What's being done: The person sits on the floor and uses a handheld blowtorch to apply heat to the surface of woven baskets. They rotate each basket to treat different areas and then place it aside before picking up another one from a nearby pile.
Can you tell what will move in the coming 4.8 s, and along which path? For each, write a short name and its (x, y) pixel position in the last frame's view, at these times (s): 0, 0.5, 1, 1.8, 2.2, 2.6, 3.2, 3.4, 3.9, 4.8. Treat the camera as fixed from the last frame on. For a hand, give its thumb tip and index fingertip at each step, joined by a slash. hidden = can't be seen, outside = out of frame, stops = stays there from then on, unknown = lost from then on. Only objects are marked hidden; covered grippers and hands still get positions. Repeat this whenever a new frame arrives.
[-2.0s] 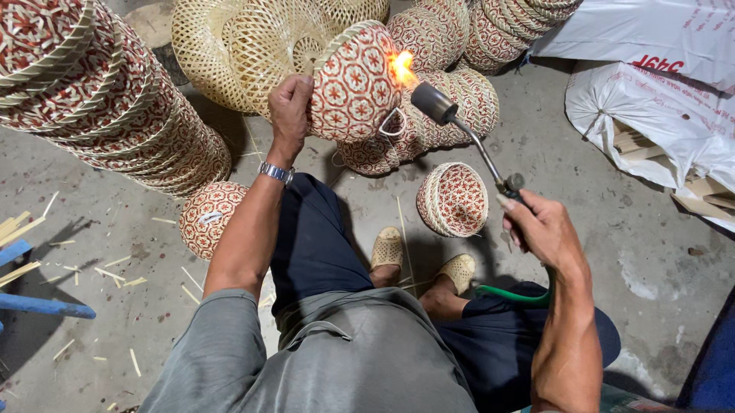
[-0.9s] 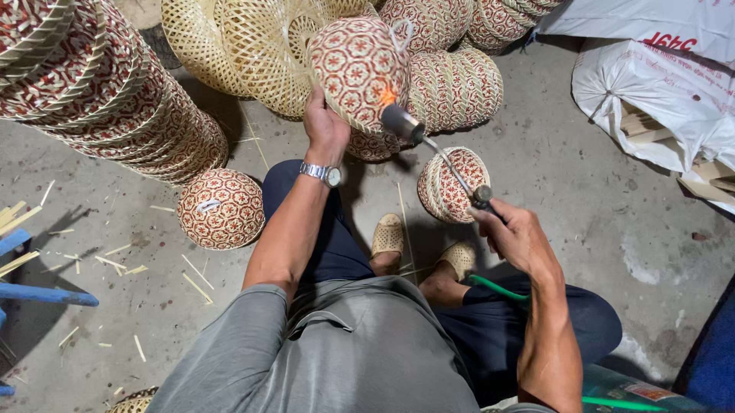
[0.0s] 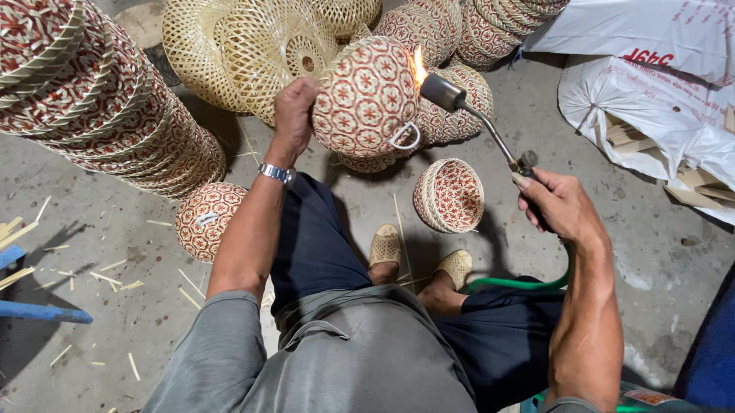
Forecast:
handheld gas blowtorch: (491, 132) (493, 121) (465, 161) (514, 130) (555, 120) (521, 130) (480, 127) (464, 131) (463, 132) hidden
red-patterned woven basket: (365, 98) (378, 114) (356, 85) (381, 113) (338, 115) (226, 179) (169, 242) (180, 230) (194, 223) (192, 240)
left hand: (313, 83)/(322, 88) (337, 91)/(346, 98) (311, 97)/(319, 98) (353, 102)/(356, 104) (309, 118)/(312, 112) (171, 205)/(170, 186) (142, 288)/(139, 271) (149, 270)/(146, 254) (158, 260)/(159, 253) (204, 219)/(182, 213)
right hand: (521, 181)/(519, 198) (526, 170)/(528, 191) (499, 206)/(504, 228) (539, 188)/(531, 191) (547, 165)/(544, 173) (524, 179)/(521, 192) (488, 179)/(490, 195) (475, 183)/(479, 197) (475, 187)/(477, 199) unknown

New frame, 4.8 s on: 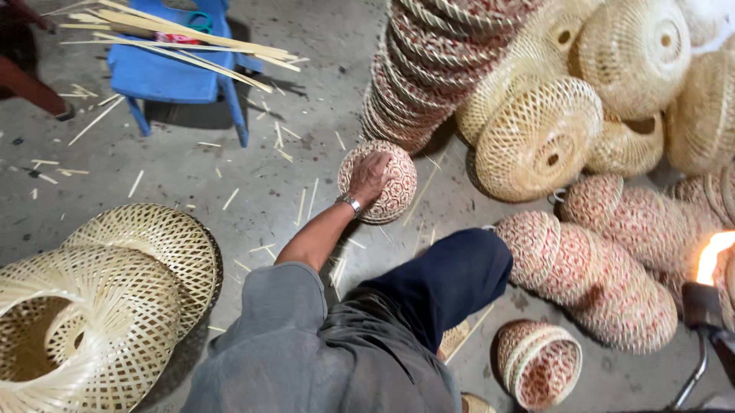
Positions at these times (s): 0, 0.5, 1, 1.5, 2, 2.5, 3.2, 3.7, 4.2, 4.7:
handheld gas blowtorch: hidden hidden outside outside outside (715, 403) (718, 408) (596, 330) (581, 330) (620, 371)
red-patterned woven basket: (378, 181) (378, 183) (452, 207) stops
red-patterned woven basket: (548, 369) (548, 369) (548, 369) (548, 369) (527, 333) (544, 305) (534, 291) (474, 302) (490, 301) (563, 268)
nested red-patterned woven baskets: (524, 359) (524, 359) (524, 359) (524, 359) (517, 312) (538, 319) (584, 335) (523, 351) (554, 352) (585, 398)
left hand: (397, 177)/(390, 158) (395, 190)/(388, 153) (458, 190)/(454, 151) (545, 336)/(566, 319) (530, 322)/(522, 293) (522, 292)/(526, 289) (503, 319)/(514, 323) (528, 315)/(529, 322) (529, 311)/(529, 319) (563, 293)/(564, 289)

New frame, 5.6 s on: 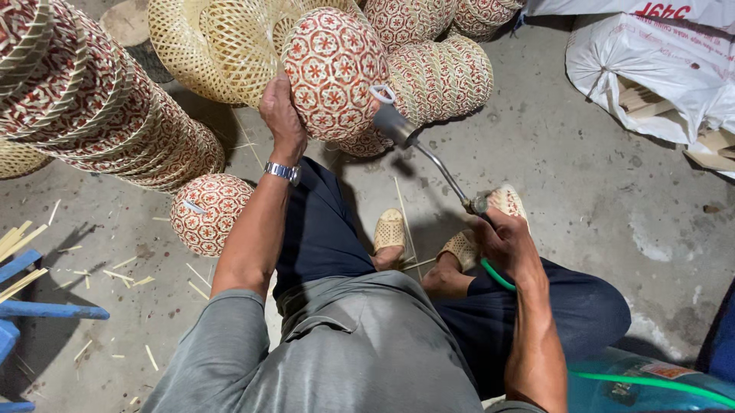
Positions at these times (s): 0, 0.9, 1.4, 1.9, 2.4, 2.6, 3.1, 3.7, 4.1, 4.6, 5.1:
handheld gas blowtorch: (443, 172) (483, 134) (478, 142) (461, 154) (456, 162) (454, 147) (440, 160) (442, 140) (464, 138) (500, 126) (488, 127)
red-patterned woven basket: (335, 75) (335, 94) (331, 86) (337, 83) (339, 77) (338, 79) (341, 69) (369, 70) (380, 92) (370, 95) (366, 101)
left hand: (281, 76)/(297, 79) (266, 68)/(277, 83) (262, 74)/(282, 64) (271, 76)/(292, 62) (274, 81)/(297, 67) (278, 81)/(300, 67) (288, 72)/(304, 59) (321, 93)/(346, 86) (331, 92)/(344, 104) (312, 80)/(320, 99) (307, 80)/(315, 97)
right hand: (472, 215)/(481, 225) (518, 178)/(527, 192) (514, 189)/(525, 204) (500, 197)/(506, 205) (484, 202)/(496, 208) (482, 194)/(492, 201) (471, 200)/(486, 212) (473, 191)/(485, 201) (500, 181)/(520, 189) (538, 172)/(554, 193) (531, 171)/(552, 191)

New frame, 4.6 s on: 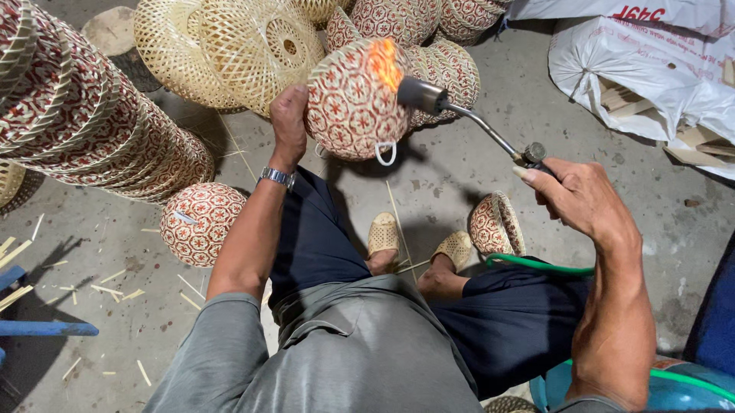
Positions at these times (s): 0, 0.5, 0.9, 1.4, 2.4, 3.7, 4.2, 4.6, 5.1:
handheld gas blowtorch: (487, 127) (476, 129) (499, 136) (475, 146) (469, 151) (476, 140) (499, 114) (505, 113) (494, 83)
red-patterned woven basket: (359, 99) (355, 105) (348, 100) (350, 78) (344, 69) (358, 76) (365, 86) (358, 65) (380, 85)
left hand: (301, 84)/(309, 104) (296, 84)/(305, 101) (277, 84)/(299, 74) (291, 97)/(311, 81) (292, 66)/(305, 81) (308, 78)/(323, 62) (357, 105)/(355, 106) (364, 140)/(370, 134) (376, 158)/(378, 154)
right hand: (524, 171)/(540, 192) (518, 170)/(538, 190) (540, 177)/(557, 203) (511, 189)/(525, 212) (508, 185)/(523, 211) (511, 176)/(526, 202) (534, 155)/(544, 187) (536, 157)/(550, 185) (520, 123)/(539, 156)

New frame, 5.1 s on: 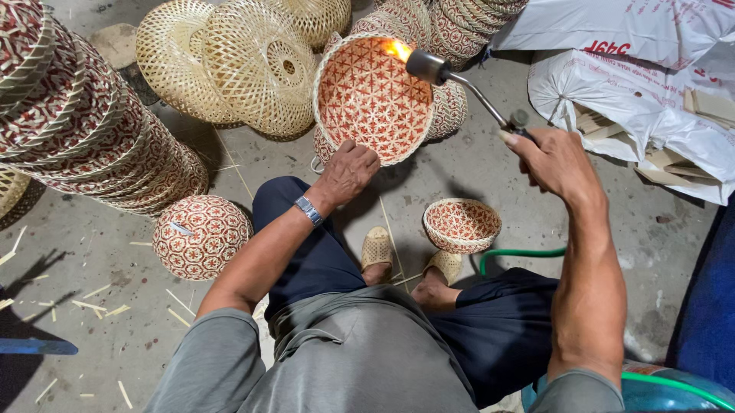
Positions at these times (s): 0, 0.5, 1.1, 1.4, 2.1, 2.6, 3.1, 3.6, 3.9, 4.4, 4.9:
handheld gas blowtorch: (481, 99) (479, 107) (484, 101) (487, 110) (451, 138) (414, 154) (415, 173) (432, 159) (443, 155) (438, 143) (424, 154)
red-patterned woven basket: (374, 100) (374, 102) (402, 129) (421, 177) (399, 142) (389, 112) (353, 87) (339, 86) (347, 93) (368, 104) (380, 107)
left hand: (371, 169)/(372, 165) (374, 174)/(373, 169) (409, 200)/(414, 190) (409, 207)/(406, 172) (352, 162)/(360, 156) (348, 148)/(347, 131) (327, 137)/(313, 121) (324, 142)/(312, 127) (327, 144)/(317, 130) (343, 149)/(338, 134) (344, 145)/(347, 138)
right hand: (506, 135)/(524, 166) (499, 147)/(514, 172) (455, 154)/(467, 171) (475, 168)/(483, 179) (468, 189)/(475, 190) (432, 194)/(443, 197) (436, 209)/(451, 209) (452, 199)/(463, 197) (465, 193)/(476, 194) (449, 182)/(464, 190) (440, 193)/(456, 196)

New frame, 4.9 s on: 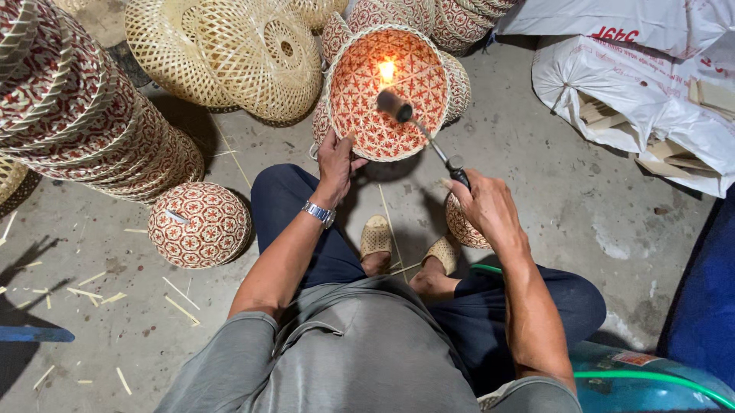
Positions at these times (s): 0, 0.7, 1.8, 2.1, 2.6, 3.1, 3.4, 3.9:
handheld gas blowtorch: (433, 142) (477, 138) (450, 147) (420, 141) (440, 147) (466, 137) (415, 156) (486, 132)
red-patterned woven basket: (387, 93) (367, 86) (384, 109) (399, 116) (395, 108) (386, 110) (399, 110) (406, 163)
left hand: (350, 133)/(352, 125) (322, 105)/(310, 91) (337, 112)/(334, 106) (350, 120)/(349, 109) (346, 119)/(342, 102) (344, 118)/(344, 103) (349, 121)/(347, 101) (373, 167)/(372, 143)
right hand: (449, 183)/(464, 186) (490, 185)/(504, 193) (463, 180)/(486, 190) (446, 181)/(460, 182) (451, 187)/(470, 191) (475, 172)/(491, 177) (442, 190)/(454, 185) (493, 180)/(500, 193)

